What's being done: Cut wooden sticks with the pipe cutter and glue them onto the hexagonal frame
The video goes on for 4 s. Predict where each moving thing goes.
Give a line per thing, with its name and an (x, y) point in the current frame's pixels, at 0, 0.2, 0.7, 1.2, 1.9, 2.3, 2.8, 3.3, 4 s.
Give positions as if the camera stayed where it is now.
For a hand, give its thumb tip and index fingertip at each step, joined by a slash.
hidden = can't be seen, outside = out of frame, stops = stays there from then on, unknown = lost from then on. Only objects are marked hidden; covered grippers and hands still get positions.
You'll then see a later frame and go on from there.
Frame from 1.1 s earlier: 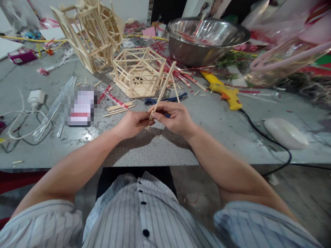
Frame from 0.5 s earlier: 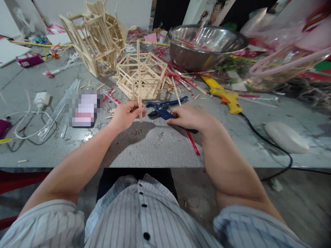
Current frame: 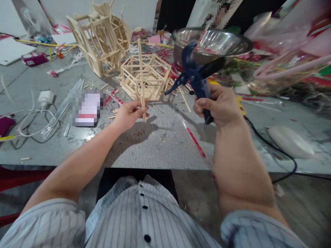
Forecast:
blue pipe cutter: (195, 77) (196, 76) (184, 83) (190, 85) (160, 103) (158, 104) stops
bunch of wooden sticks: (142, 83) (141, 82) (150, 90) (150, 92) (154, 82) (157, 86) stops
left hand: (150, 109)/(148, 109) (151, 109)/(149, 110) (154, 115)/(152, 116) (154, 114)/(152, 116) (139, 106)/(140, 106) stops
right hand: (195, 101)/(198, 100) (194, 98)/(193, 103) (172, 109)/(164, 103) (171, 109)/(164, 101) (164, 117)/(163, 98) (163, 118)/(160, 100) (163, 118)/(161, 102) (163, 118)/(161, 106) (161, 119)/(161, 108)

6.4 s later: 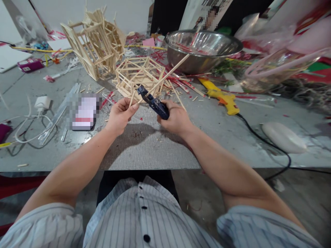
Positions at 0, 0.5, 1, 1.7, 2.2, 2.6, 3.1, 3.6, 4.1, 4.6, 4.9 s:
bunch of wooden sticks: (158, 84) (161, 84) (162, 87) (161, 88) (160, 89) (156, 89) (158, 89) (159, 90) (161, 91) stops
left hand: (141, 105)/(134, 109) (140, 104)/(133, 111) (140, 106)/(133, 112) (140, 105)/(136, 112) (140, 105)/(135, 113) (141, 106)/(135, 111) (141, 107)/(136, 112) (141, 106)/(136, 113) (140, 106)/(137, 113) (139, 107)/(137, 116) (140, 107)/(137, 117)
right hand: (159, 117)/(157, 104) (160, 117)/(158, 102) (159, 119)/(157, 103) (159, 120)/(156, 104) (159, 120)/(156, 111) (158, 120)/(157, 115) (158, 120)/(154, 107) (157, 121)/(154, 106) (159, 119)/(153, 102) stops

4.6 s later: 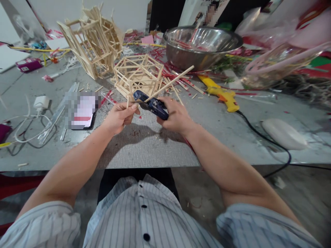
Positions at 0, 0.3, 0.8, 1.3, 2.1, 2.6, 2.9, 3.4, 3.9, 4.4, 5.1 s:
blue pipe cutter: (153, 105) (153, 106) (153, 106) (152, 105) (159, 110) (155, 110) stops
bunch of wooden sticks: (160, 90) (160, 90) (160, 89) (155, 88) (147, 96) (143, 120) (144, 118) (143, 120) (136, 121) (139, 119) (143, 115)
short wooden stick piece: hidden hidden hidden hidden hidden hidden hidden hidden (159, 107) (157, 112) (154, 111)
left hand: (137, 106)/(135, 114) (137, 106)/(135, 115) (137, 106)/(135, 115) (139, 104)/(136, 112) (143, 110)/(140, 116) (149, 115)/(146, 124) (149, 115)/(147, 123) (148, 115)/(147, 123) (149, 119)/(144, 122) (147, 116)/(148, 117) (150, 119)/(152, 119)
right hand: (157, 118)/(153, 100) (157, 118)/(152, 100) (157, 119)/(152, 103) (158, 117)/(153, 105) (158, 124)/(160, 105) (153, 111)/(150, 106) (155, 110)/(157, 110) (154, 113)/(159, 114) (154, 111)/(158, 114) (152, 108)/(152, 109) (147, 116)/(149, 119)

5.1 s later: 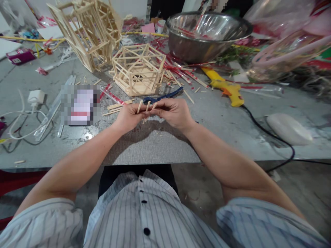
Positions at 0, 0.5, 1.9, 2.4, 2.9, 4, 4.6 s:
blue pipe cutter: (160, 99) (160, 99) (160, 99) (160, 99) (160, 99) (162, 105) (174, 76)
bunch of wooden sticks: (144, 110) (146, 110) (145, 117) (148, 113) (148, 112) (131, 94) (130, 94)
short wooden stick piece: (155, 106) (153, 105) (151, 115) (153, 111) (155, 108) hidden hidden
left hand: (150, 114)/(152, 114) (149, 115)/(149, 118) (155, 117)/(154, 120) (153, 120)/(151, 123) (151, 119)/(152, 123) (134, 100)/(135, 106) (136, 96)/(136, 103)
right hand: (147, 111)/(150, 114) (147, 110)/(148, 112) (146, 109)/(153, 113) (148, 115)/(149, 117) (148, 113)/(152, 116) (161, 117)/(174, 112) (182, 89)/(181, 96)

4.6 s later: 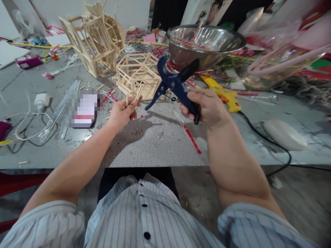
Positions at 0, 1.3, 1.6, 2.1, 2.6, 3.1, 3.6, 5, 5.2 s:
blue pipe cutter: (175, 83) (181, 85) (165, 94) (158, 100) stops
bunch of wooden sticks: (133, 99) (136, 103) (137, 101) (138, 102) stops
right hand: (183, 95)/(181, 102) (169, 104)/(169, 96) (166, 110)/(164, 96) (163, 114)/(160, 98) stops

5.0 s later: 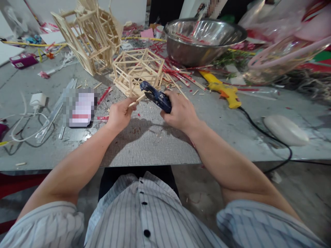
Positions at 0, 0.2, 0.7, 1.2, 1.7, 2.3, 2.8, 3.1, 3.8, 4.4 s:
blue pipe cutter: (157, 98) (157, 98) (157, 98) (158, 98) (158, 97) (160, 98) (163, 103) (163, 107) (168, 110) (162, 112)
bunch of wooden sticks: (137, 101) (136, 102) (137, 101) (137, 101) (137, 101) (142, 102) (144, 106) (146, 109) (148, 110) (143, 115)
left hand: (135, 103)/(139, 101) (135, 103)/(139, 102) (134, 103)/(139, 100) (135, 103)/(139, 100) (135, 104)/(139, 102) (134, 107)/(140, 104) (136, 111)/(142, 107) (137, 114)/(142, 109) (141, 116)/(147, 113) (135, 120)/(142, 116)
right hand: (162, 112)/(159, 96) (162, 112)/(160, 96) (162, 112)/(159, 96) (163, 112)/(160, 96) (163, 112)/(159, 96) (163, 112)/(161, 99) (162, 114)/(161, 102) (161, 117)/(160, 104) (162, 116)/(161, 103) (158, 118)/(158, 106)

